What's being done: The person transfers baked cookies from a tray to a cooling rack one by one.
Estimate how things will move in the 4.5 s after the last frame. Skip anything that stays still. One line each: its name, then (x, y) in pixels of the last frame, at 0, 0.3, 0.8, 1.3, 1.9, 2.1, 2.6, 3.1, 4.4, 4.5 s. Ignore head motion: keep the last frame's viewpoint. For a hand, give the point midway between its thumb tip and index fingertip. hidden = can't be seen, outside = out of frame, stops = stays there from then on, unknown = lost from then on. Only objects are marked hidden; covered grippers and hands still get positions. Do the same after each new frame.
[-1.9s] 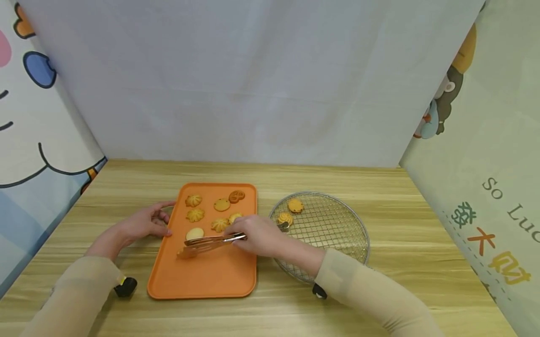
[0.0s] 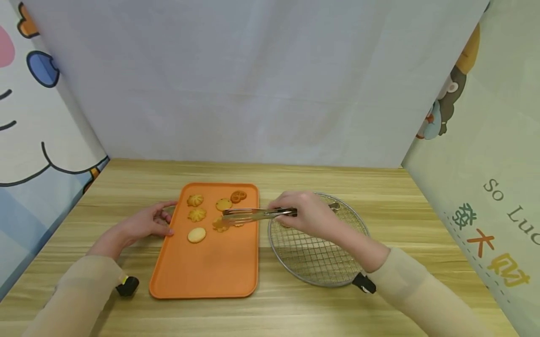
metal tongs: (268, 214) (284, 207) (304, 204) (320, 210) (325, 219) (326, 222) (325, 224) (325, 225) (332, 229) (332, 229)
star-shaped ridged cookie: (219, 225) (234, 214) (254, 211) (272, 214) (281, 223) (282, 226) (284, 227) (285, 228) (288, 242) (288, 242)
right hand: (268, 212) (282, 206) (300, 203) (315, 208) (321, 217) (322, 219) (321, 222) (321, 223) (323, 228) (323, 227)

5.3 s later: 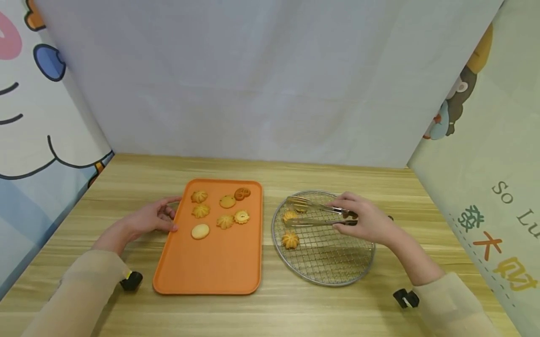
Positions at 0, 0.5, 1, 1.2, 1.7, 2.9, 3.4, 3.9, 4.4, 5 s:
metal tongs: (331, 214) (327, 204) (314, 198) (305, 197) (286, 198) (271, 211) stops
right hand: (323, 213) (318, 204) (305, 199) (297, 197) (281, 198) (268, 208) stops

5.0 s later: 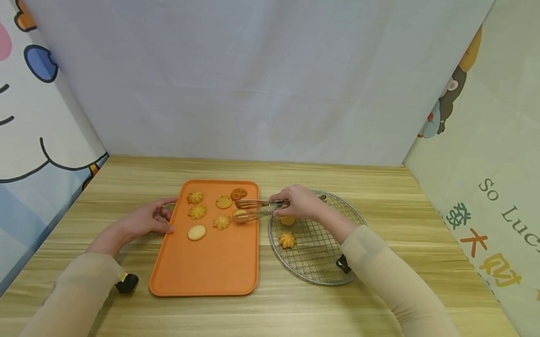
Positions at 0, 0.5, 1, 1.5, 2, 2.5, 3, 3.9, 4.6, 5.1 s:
metal tongs: (269, 208) (276, 201) (289, 192) (306, 185) (322, 184) (339, 190) (343, 201) (342, 222) (337, 223) (337, 224)
pale ring-shaped swirl cookie: (240, 215) (244, 208) (252, 199) (265, 186) (280, 183) (298, 185) (304, 198) (303, 221) (301, 225) (302, 226)
right hand: (268, 205) (274, 200) (284, 192) (300, 184) (315, 185) (333, 191) (338, 203) (334, 220) (330, 222) (329, 221)

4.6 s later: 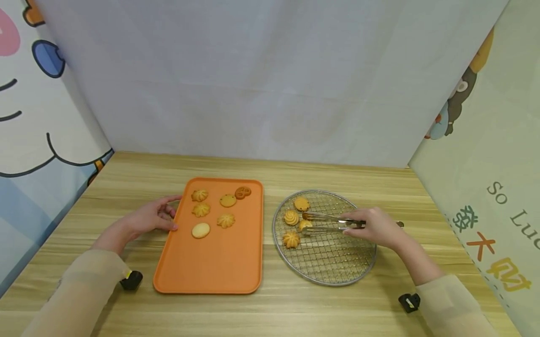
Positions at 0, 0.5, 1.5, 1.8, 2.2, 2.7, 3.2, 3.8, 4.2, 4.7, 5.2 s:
metal tongs: (341, 224) (341, 225) (348, 214) (347, 208) (339, 201) (322, 198) (301, 193) (277, 198) (263, 207) (256, 214) (257, 214)
right hand: (334, 222) (333, 222) (338, 213) (336, 207) (329, 200) (314, 196) (293, 193) (273, 198) (259, 207) (254, 213) (254, 213)

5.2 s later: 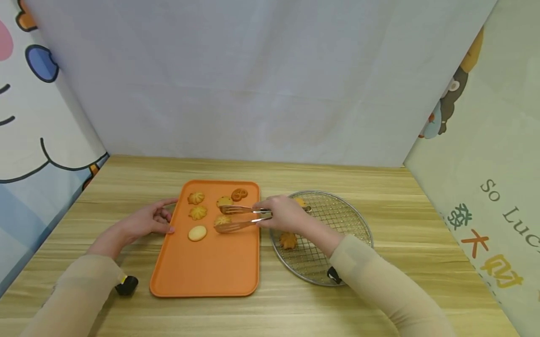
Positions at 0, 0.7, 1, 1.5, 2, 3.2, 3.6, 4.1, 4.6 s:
metal tongs: (255, 215) (255, 214) (257, 215) (260, 216) (264, 215) (281, 200) (293, 192) (306, 192) (326, 194)
star-shaped ridged cookie: (222, 222) (221, 224) (222, 225) (226, 225) (230, 225) (242, 204) (251, 197) (264, 199) (281, 198)
right hand: (252, 215) (253, 213) (255, 214) (258, 214) (262, 212) (279, 199) (290, 193) (302, 192) (321, 193)

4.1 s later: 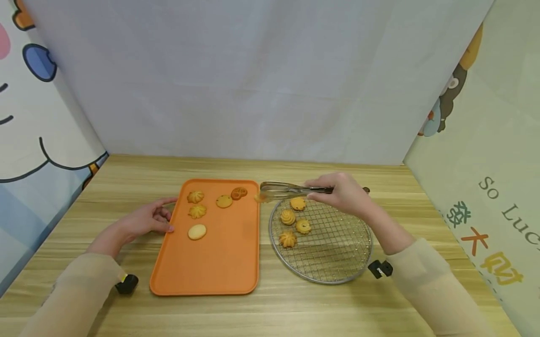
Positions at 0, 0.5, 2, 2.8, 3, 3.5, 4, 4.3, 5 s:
metal tongs: (304, 190) (324, 192) (352, 210) (352, 207) (352, 206) (352, 203) (353, 199) (352, 196) (346, 191)
star-shaped ridged cookie: (262, 198) (279, 197) (315, 212) stops
right hand: (300, 190) (320, 192) (345, 210) (344, 207) (345, 206) (345, 203) (345, 200) (343, 197) (335, 191)

